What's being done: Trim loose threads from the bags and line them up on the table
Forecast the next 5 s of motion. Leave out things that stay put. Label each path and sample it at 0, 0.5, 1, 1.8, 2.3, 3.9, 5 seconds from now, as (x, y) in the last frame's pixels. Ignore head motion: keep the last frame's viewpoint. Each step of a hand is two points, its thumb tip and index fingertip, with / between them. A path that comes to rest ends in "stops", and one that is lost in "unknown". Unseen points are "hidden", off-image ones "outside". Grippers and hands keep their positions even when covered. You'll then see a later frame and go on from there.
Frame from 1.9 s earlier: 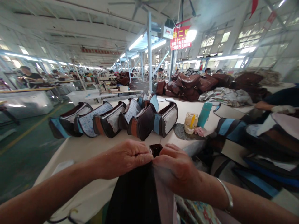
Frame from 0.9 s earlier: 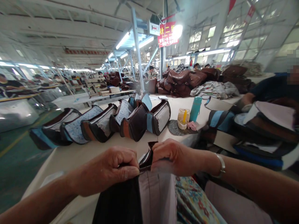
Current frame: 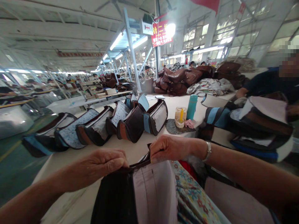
black bag with pink lining and light blue stripe: (138, 194) (136, 196) (139, 188) (144, 192) (132, 215) (130, 218) (130, 221)
left hand: (126, 164)/(120, 178) (121, 163)/(110, 175) (115, 153)/(112, 157) (128, 144)/(133, 154) (133, 185)/(134, 181) (125, 168)/(123, 186) (118, 164)/(124, 187)
right hand: (152, 165)/(158, 168) (156, 160)/(160, 164) (166, 155)/(168, 157) (159, 174)/(153, 160) (138, 211)/(134, 167) (136, 178)/(133, 185) (137, 187)/(146, 184)

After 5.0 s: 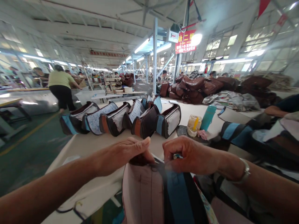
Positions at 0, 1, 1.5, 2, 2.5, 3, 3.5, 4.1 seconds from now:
black bag with pink lining and light blue stripe: (161, 194) (161, 190) (151, 186) (148, 193) (151, 192) stops
left hand: (153, 147)/(152, 169) (158, 161)/(138, 161) (144, 173)/(144, 164) (150, 174)/(146, 173) (153, 172)/(146, 171) (148, 166)/(149, 171) (150, 167)/(147, 172) (147, 165)/(145, 173)
right hand: (166, 171)/(173, 170) (163, 145)/(155, 156) (153, 189)/(156, 157) (154, 190)/(156, 161) (152, 171)/(156, 164) (160, 166)/(156, 166) (159, 164)/(158, 165) (153, 167)/(156, 163)

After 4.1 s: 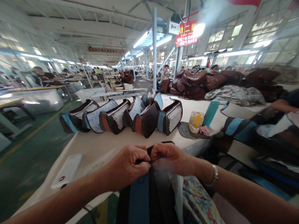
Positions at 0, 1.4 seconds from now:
black bag with pink lining and light blue stripe: (149, 193) (156, 191)
left hand: (146, 165)/(144, 174) (154, 152)/(153, 164)
right hand: (153, 167)/(156, 163) (164, 165)/(173, 170)

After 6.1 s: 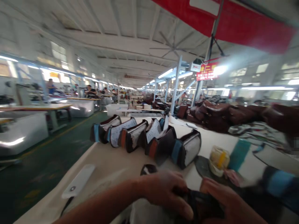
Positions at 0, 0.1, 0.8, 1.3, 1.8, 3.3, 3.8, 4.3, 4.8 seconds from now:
black bag with blue lining and brown and blue stripes: (168, 204) (177, 209) (194, 204) (194, 203) (190, 194) outside outside outside outside
left hand: outside/(180, 201) (200, 208)/(182, 193) (218, 207)/(213, 202) (219, 200)/(207, 199) (202, 189)/(201, 195) (207, 200)/(204, 205) (176, 183)/(172, 188) (182, 198)/(176, 198) (183, 203)/(181, 203)
right hand: (203, 221)/(207, 204) (204, 216)/(211, 199) (216, 195)/(212, 185) (214, 193)/(213, 188) (211, 193)/(209, 184) (228, 207)/(228, 208) (203, 193)/(197, 193) (186, 200)/(190, 196) (192, 201)/(193, 198)

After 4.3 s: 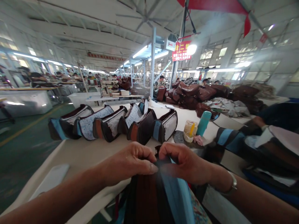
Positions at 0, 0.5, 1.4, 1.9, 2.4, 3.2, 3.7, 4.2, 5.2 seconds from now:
black bag with blue lining and brown and blue stripes: (156, 196) (161, 196) (165, 195) (163, 199) (171, 204) (185, 200) (190, 189) (171, 180) (160, 209)
left hand: (157, 171)/(152, 172) (158, 175)/(157, 175) (164, 172)/(158, 176) (162, 170)/(155, 181) (175, 177)/(158, 185) (181, 173)/(164, 178) unknown
right hand: (161, 171)/(165, 166) (166, 170)/(167, 168) (170, 169)/(170, 168) (175, 172)/(168, 176) (181, 162)/(177, 170) (185, 176)/(194, 181) (167, 162)/(167, 158) (204, 170)/(210, 164) (184, 191)/(181, 175)

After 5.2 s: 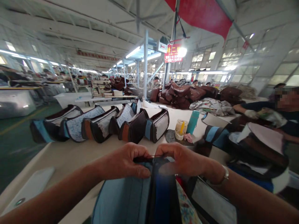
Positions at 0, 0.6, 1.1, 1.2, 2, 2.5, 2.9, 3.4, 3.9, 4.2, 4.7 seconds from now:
black bag with blue lining and brown and blue stripes: (138, 196) (132, 190) (136, 187) (138, 187) (138, 194) (147, 194) (156, 192) (140, 197) (137, 199) (139, 199) (141, 196)
left hand: (152, 177)/(150, 171) (148, 170)/(143, 171) (150, 162)/(144, 168) (146, 161)/(141, 167) (151, 163)/(135, 167) (152, 169)/(141, 173) (151, 164)/(146, 171) (134, 173)/(130, 177) (143, 177)/(140, 179) (145, 177)/(142, 179) (149, 176)/(144, 178)
right hand: (160, 178)/(160, 166) (149, 168)/(149, 163) (152, 166)/(152, 164) (153, 164)/(153, 163) (158, 169)/(153, 174) (160, 164)/(160, 171) (161, 169)/(165, 174) (154, 203)/(145, 178) (149, 202)/(149, 177) (148, 178)/(149, 171) (152, 169)/(152, 171)

